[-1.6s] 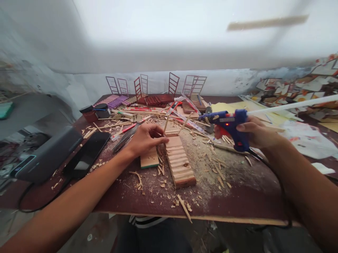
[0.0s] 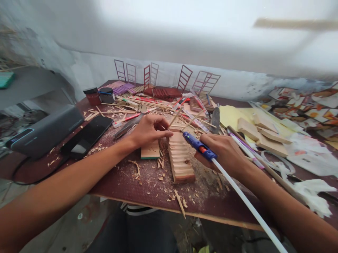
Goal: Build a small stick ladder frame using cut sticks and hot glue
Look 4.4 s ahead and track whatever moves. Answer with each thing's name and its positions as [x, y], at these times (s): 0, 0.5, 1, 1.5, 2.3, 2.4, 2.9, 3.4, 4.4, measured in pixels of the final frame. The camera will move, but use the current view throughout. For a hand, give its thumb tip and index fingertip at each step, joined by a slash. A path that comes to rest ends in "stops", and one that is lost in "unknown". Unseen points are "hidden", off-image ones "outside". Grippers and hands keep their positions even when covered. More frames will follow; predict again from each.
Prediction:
blue hot glue gun: [201, 147] [202, 148] [214, 144] [204, 146] [206, 144] [211, 140] [223, 132] [246, 125] [252, 133]
ridged wooden block with upright sticks: [180, 157] [180, 157] [180, 157] [180, 157] [180, 157] [180, 157] [181, 154] [184, 140] [187, 121]
left hand: [174, 135]/[169, 131] [174, 135]/[169, 131] [174, 135]/[169, 131] [174, 135]/[168, 131] [174, 135]/[169, 131] [174, 135]/[169, 131] [179, 131]/[173, 123] [191, 127]/[183, 109] [188, 123]/[191, 110]
right hand: [197, 151]/[206, 152] [197, 152]/[206, 153] [207, 150]/[216, 150] [199, 151]/[210, 152] [203, 149]/[211, 149] [206, 147]/[213, 147] [220, 135]/[221, 140] [243, 130]/[238, 137] [240, 140]/[238, 143]

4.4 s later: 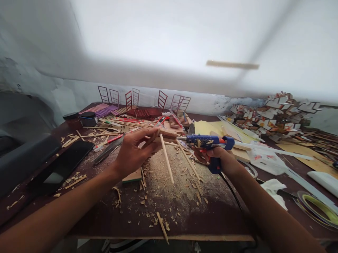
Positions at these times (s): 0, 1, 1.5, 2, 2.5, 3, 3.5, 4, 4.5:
blue hot glue gun: [212, 145] [210, 145] [208, 147] [205, 148] [201, 138] [179, 157] [177, 167] stops
ridged wooden block with upright sticks: [161, 141] [159, 140] [160, 141] [158, 139] [151, 150] [151, 155] [152, 157] [153, 158] [158, 162]
left hand: [161, 142]/[163, 131] [158, 141]/[160, 129] [158, 142]/[159, 131] [158, 140]/[159, 129] [152, 136]/[144, 124] [148, 141]/[141, 124] [147, 145]/[147, 128] [148, 148]/[147, 128] [150, 153]/[152, 133]
right hand: [205, 153]/[204, 155] [203, 152]/[203, 154] [200, 155]/[196, 155] [197, 156]/[193, 156] [193, 143]/[195, 144] [181, 164]/[179, 159] [184, 151]/[185, 150] [190, 139]/[190, 143] [194, 136]/[193, 139]

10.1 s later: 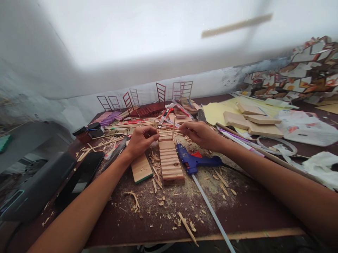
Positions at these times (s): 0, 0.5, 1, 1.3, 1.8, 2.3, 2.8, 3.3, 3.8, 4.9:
right hand: [183, 130]/[181, 134] [182, 131]/[180, 135] [183, 131]/[181, 135] [183, 130]/[181, 134] [182, 129]/[181, 134] [182, 130]/[181, 135] [181, 131]/[180, 134] [175, 133]/[182, 137] [172, 136]/[177, 137] [170, 131]/[178, 136]

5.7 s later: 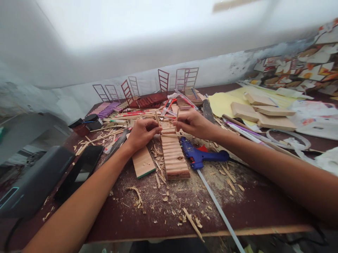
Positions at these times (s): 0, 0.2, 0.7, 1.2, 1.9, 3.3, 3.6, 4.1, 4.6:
thin wooden stick: [167, 121] [167, 120] [167, 120] [167, 121] [168, 121] [172, 126] stops
right hand: [173, 124]/[180, 131] [174, 123]/[182, 129] [174, 123]/[181, 128] [174, 124]/[180, 129] [178, 125]/[183, 129] [185, 127]/[188, 130] [185, 125]/[186, 128] stops

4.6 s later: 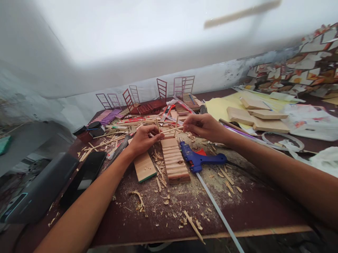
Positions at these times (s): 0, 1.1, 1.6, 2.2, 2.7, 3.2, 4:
left hand: [165, 135]/[162, 137] [164, 134]/[161, 137] [165, 134]/[162, 135] [167, 135]/[162, 136] [167, 135]/[162, 136] [165, 135]/[160, 129] [174, 145]/[175, 148]
right hand: [184, 128]/[185, 130] [184, 130]/[184, 133] [182, 130]/[184, 133] [177, 130]/[184, 135] [175, 132]/[180, 136] [177, 133]/[183, 137] [177, 145]/[180, 148]

